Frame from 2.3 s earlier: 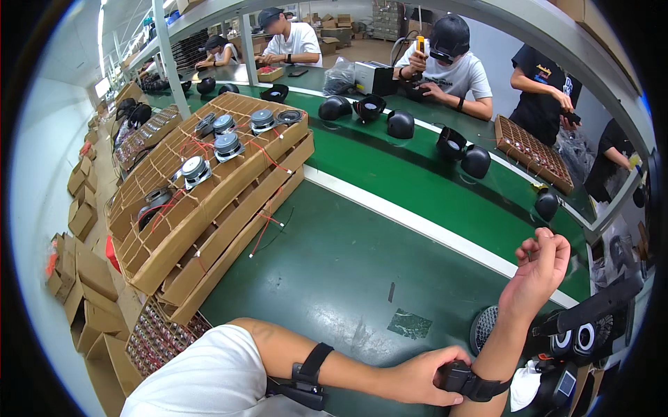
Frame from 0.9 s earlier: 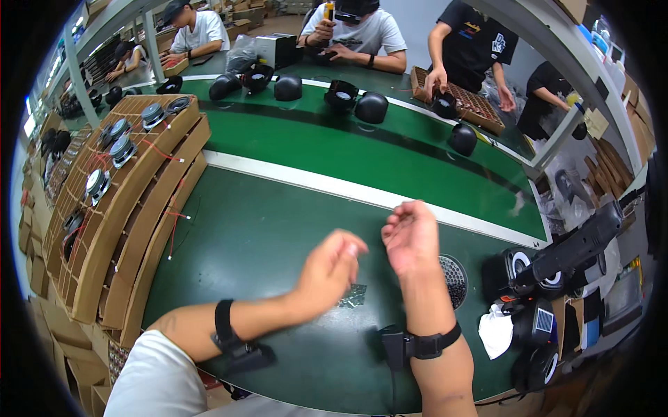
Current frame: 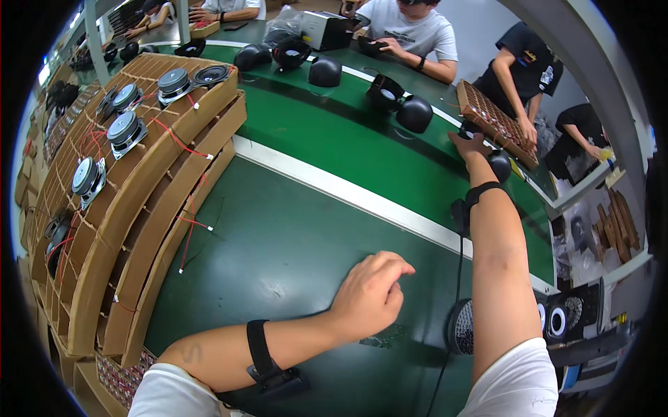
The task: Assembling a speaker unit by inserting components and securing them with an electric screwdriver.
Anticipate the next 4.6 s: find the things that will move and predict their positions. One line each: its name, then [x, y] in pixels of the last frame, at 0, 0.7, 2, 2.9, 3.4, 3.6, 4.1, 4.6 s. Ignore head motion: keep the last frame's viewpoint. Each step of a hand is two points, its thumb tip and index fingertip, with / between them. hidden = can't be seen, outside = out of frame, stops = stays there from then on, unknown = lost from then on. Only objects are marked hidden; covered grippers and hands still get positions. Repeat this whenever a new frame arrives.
black speaker housing with driver and red wire: [470, 131] [468, 129] [418, 353] [403, 339] [404, 341] [407, 343] [398, 335] [411, 339]
left hand: [393, 286]/[409, 268] [394, 286]/[406, 275] [373, 336]/[407, 291] [381, 363]/[415, 307] [381, 363]/[418, 311] [380, 365]/[418, 314] [371, 362]/[401, 339] [373, 364]/[402, 340]
right hand: [450, 136]/[480, 134] [455, 143]/[478, 134] [418, 369]/[442, 343] [395, 359]/[424, 328] [399, 359]/[426, 330] [398, 358]/[426, 332] [404, 354]/[425, 324] [589, 355]/[583, 340]

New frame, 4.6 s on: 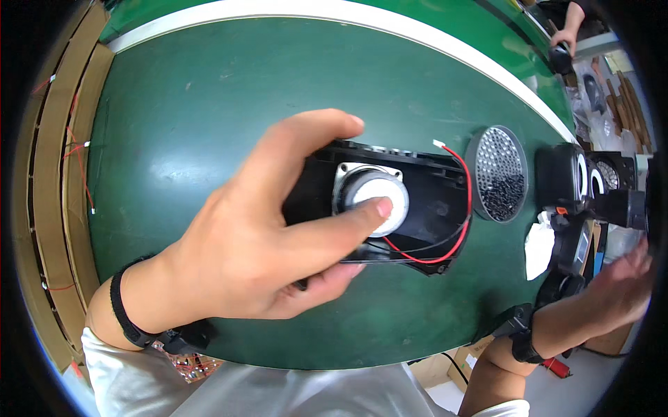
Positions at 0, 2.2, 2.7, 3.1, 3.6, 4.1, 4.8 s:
black speaker housing with driver and red wire: [378, 206] [385, 165] [402, 153] [404, 153] [408, 159] [400, 152] [390, 151]
black electric screwdriver: [622, 208] [562, 208] [561, 209] [547, 201] [550, 212] [544, 203] [631, 197]
left hand: [332, 261]/[373, 208] [347, 221]/[390, 164] [354, 229]/[398, 166] [364, 213]/[412, 149] [369, 231]/[416, 161] [361, 215]/[411, 148] [296, 171]/[372, 148]

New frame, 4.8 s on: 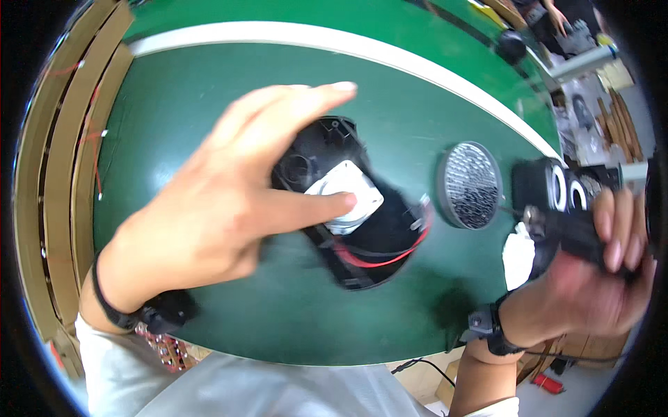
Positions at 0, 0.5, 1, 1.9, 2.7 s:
black speaker housing with driver and red wire: [351, 203] [347, 206] [341, 211] [353, 211] [362, 194]
black electric screwdriver: [603, 242] [591, 171] [577, 156] hidden [489, 267]
left hand: [270, 217]/[335, 200] [295, 284]/[337, 209] [327, 268]/[332, 191] [318, 258]/[350, 200] [338, 235]/[356, 199]

